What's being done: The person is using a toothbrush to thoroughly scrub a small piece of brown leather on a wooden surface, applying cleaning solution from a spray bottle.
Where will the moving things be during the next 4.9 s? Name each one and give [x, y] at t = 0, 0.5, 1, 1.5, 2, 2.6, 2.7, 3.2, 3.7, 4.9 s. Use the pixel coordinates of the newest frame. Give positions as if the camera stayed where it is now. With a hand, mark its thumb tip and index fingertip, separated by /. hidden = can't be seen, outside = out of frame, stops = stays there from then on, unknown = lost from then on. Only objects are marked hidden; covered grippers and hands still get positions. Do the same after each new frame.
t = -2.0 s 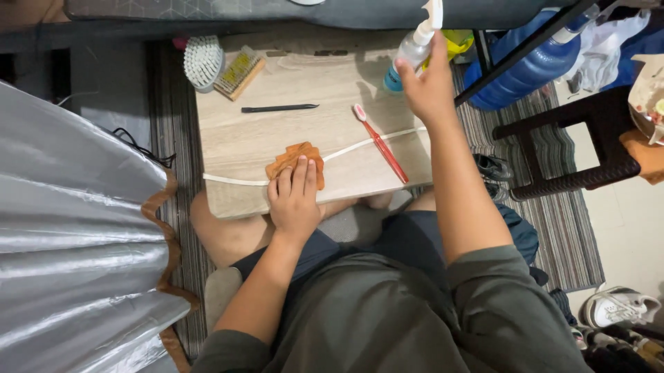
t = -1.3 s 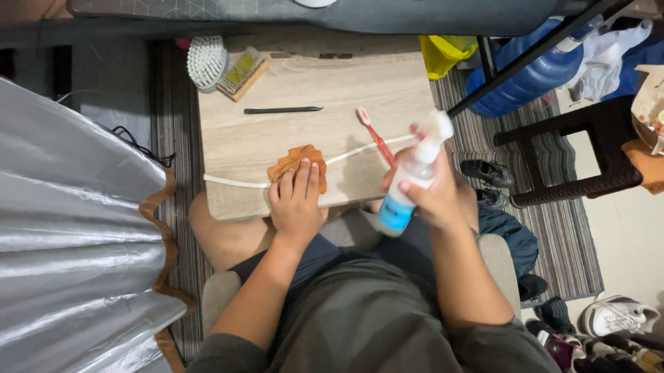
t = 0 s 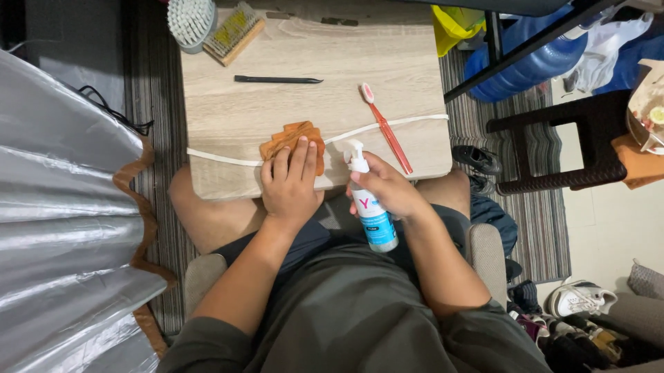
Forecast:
spray bottle with blue label: [370, 205] [379, 200] [386, 196] [399, 191] [436, 47] [415, 49] stops
red toothbrush: [387, 130] [387, 130] [387, 130] [387, 130] [387, 130] [387, 130] [387, 130] [386, 147] [347, 171] [363, 161]
left hand: [307, 173]/[315, 145] [307, 174]/[315, 145] [308, 172]/[316, 145] [308, 173]/[315, 145] [349, 181]/[316, 145] [313, 172]/[318, 143] [314, 171]/[318, 143] [313, 175]/[318, 146] stops
right hand: [352, 176]/[342, 163] [362, 173]/[355, 158] [369, 171]/[364, 155] [387, 165]/[384, 143] [415, 27]/[445, 21] [410, 95]/[447, 80] [391, 133]/[410, 113] [389, 166]/[388, 147] [354, 187]/[346, 167] [370, 176]/[364, 164]

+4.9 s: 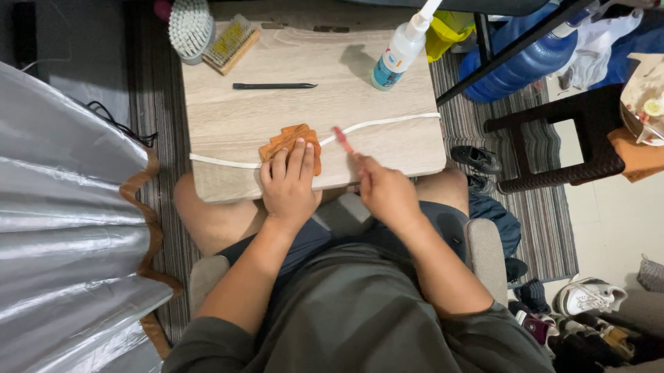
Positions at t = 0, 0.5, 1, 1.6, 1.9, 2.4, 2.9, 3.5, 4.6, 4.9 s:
red toothbrush: [355, 159] [347, 162] [356, 157] [341, 163] [355, 154] [345, 164] [348, 163] [347, 165] [369, 148] [353, 158]
left hand: [306, 174]/[311, 146] [310, 181]/[321, 146] [299, 158]/[295, 142] [327, 201]/[307, 144] [313, 180]/[309, 142] stops
right hand: [363, 174]/[358, 162] [354, 177]/[347, 164] [361, 174]/[355, 159] [351, 180]/[345, 165] [362, 172]/[357, 159] [352, 182]/[346, 170] [354, 180]/[346, 166] [355, 182]/[346, 168] [369, 166]/[364, 151] [357, 174]/[352, 165]

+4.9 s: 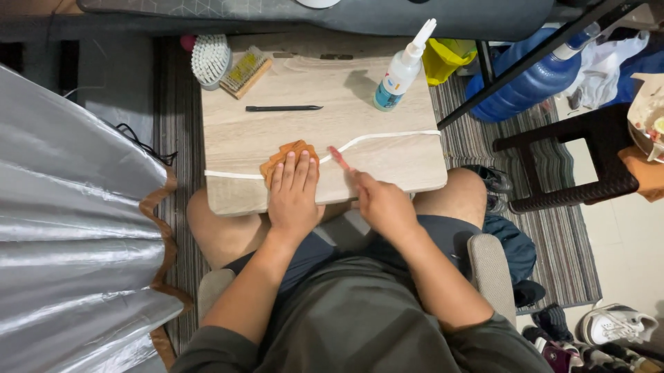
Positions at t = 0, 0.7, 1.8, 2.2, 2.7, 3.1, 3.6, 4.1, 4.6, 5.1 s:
red toothbrush: [349, 171] [358, 166] [350, 174] [367, 162] [345, 175] [358, 166] [371, 159] [352, 170] [343, 175] [349, 173]
right hand: [359, 188]/[355, 180] [366, 184]/[362, 172] [358, 193]/[354, 173] [373, 176]/[372, 166] [353, 187]/[350, 177] [367, 183]/[365, 174] [379, 172]/[376, 165] [361, 181]/[357, 173] [352, 189]/[349, 179] [360, 187]/[354, 179]

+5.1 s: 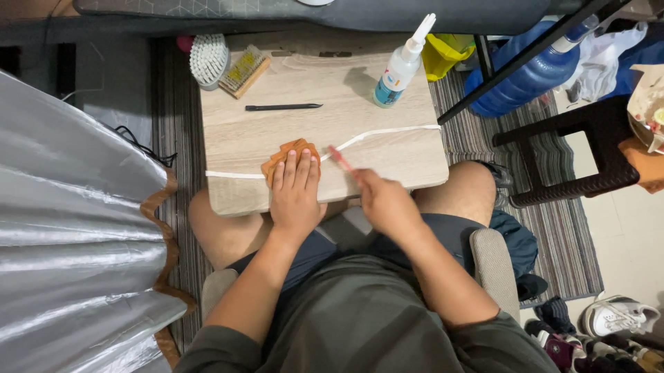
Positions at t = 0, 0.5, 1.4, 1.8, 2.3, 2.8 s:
red toothbrush: [351, 171] [372, 155] [343, 173] [368, 157] [370, 158] [357, 163]
right hand: [362, 184]/[356, 177] [382, 167]/[378, 159] [354, 188]/[350, 179] [377, 175]/[374, 164] [378, 170]/[375, 162] [366, 177]/[363, 169]

